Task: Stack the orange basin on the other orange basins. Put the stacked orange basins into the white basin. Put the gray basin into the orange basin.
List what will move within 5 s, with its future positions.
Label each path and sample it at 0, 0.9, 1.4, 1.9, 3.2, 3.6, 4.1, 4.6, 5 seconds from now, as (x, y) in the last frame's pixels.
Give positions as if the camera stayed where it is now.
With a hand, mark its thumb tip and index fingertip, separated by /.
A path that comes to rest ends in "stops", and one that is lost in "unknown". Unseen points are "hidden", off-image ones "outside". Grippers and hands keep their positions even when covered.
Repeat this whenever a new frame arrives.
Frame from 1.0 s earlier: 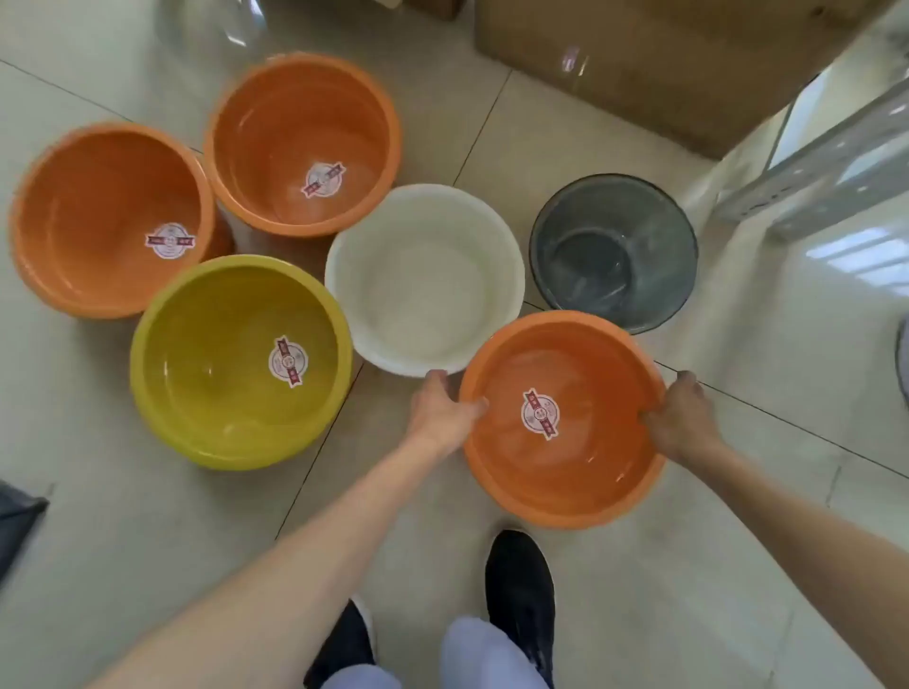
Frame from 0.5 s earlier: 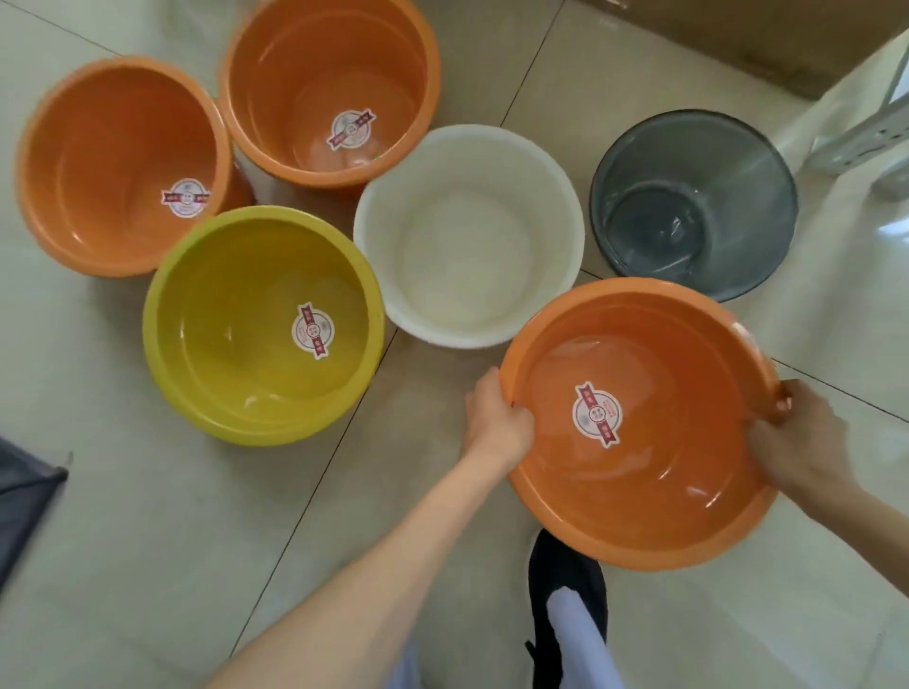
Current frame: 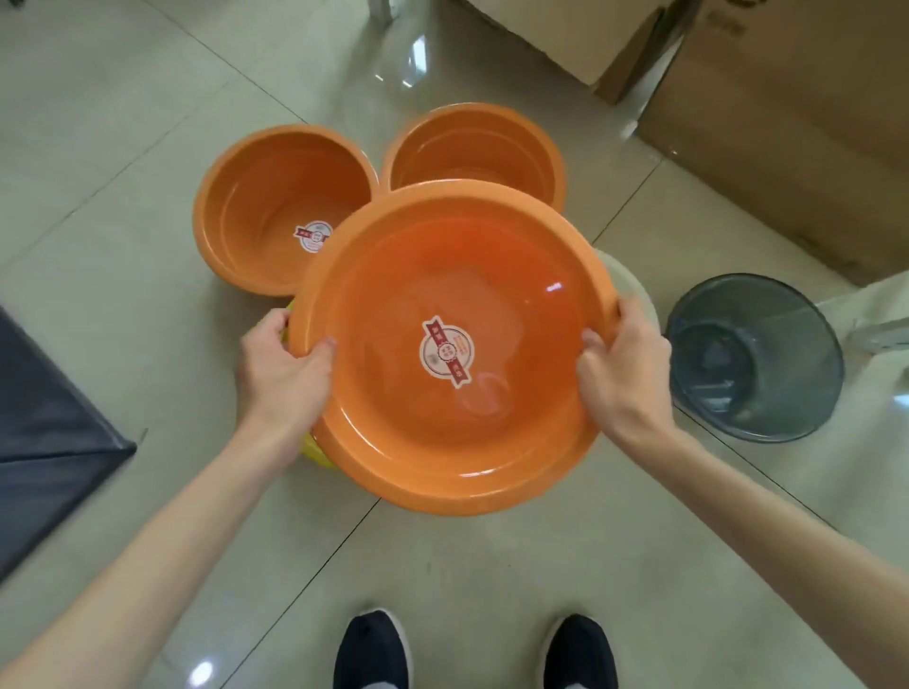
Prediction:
orange plastic basin: (454, 345) (368, 383) (206, 230) (264, 200) (473, 183) (501, 99) (565, 313) (556, 349) (584, 353)
left hand: (337, 336)/(329, 330) (278, 383)/(270, 380) (79, 212)/(64, 214) (188, 194)/(188, 199) (396, 170)/(387, 163) (406, 65)/(409, 71) (472, 262)/(471, 253) (475, 315)/(466, 299) (492, 295)/(485, 281)
right hand: (595, 333)/(595, 319) (448, 355)/(464, 325) (334, 189)/(349, 170) (354, 185)/(363, 165) (548, 201)/(568, 146) (623, 142)/(661, 71) (667, 338)/(716, 300) (636, 395)/(673, 356) (701, 383)/(735, 348)

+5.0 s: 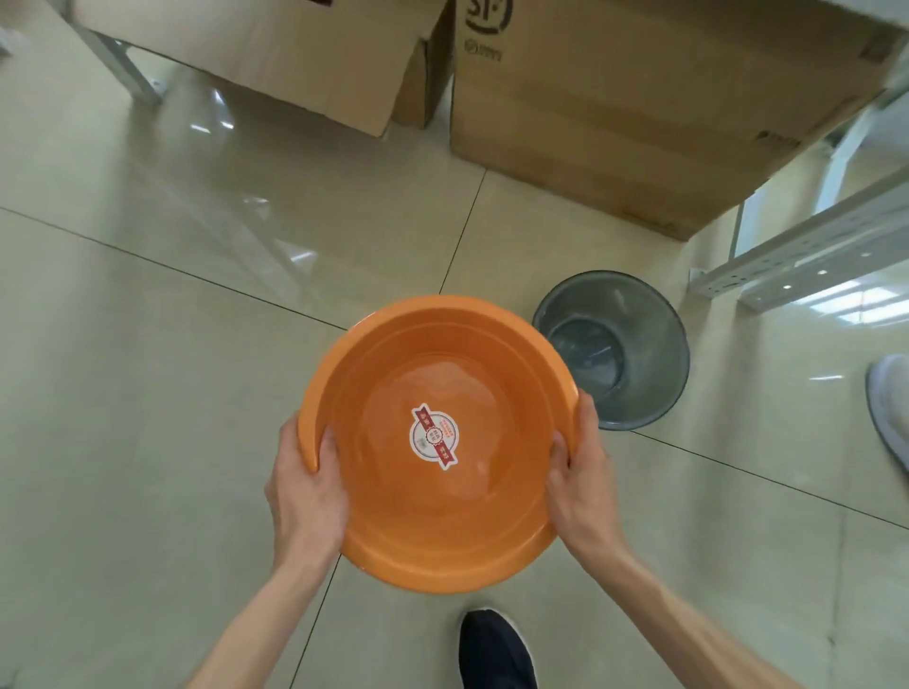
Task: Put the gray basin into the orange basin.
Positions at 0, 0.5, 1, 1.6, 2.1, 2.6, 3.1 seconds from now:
orange plastic basin: (440, 443) (446, 339) (375, 454) (413, 444) (423, 452) (412, 459) (368, 333)
translucent gray basin: (612, 349) (612, 349) (654, 326) (429, 484) (427, 448) (418, 452) (378, 330)
left hand: (325, 423)/(318, 403) (328, 314)/(326, 312) (278, 440)/(277, 430) (315, 471)/(347, 478) (329, 451)/(321, 449) (312, 459)/(311, 474) (268, 330)/(283, 332)
right hand: (557, 429)/(577, 383) (669, 343)/(648, 381) (635, 404)/(634, 394) (525, 484)/(519, 481) (499, 450)/(532, 400) (490, 447)/(508, 414) (446, 341)/(471, 315)

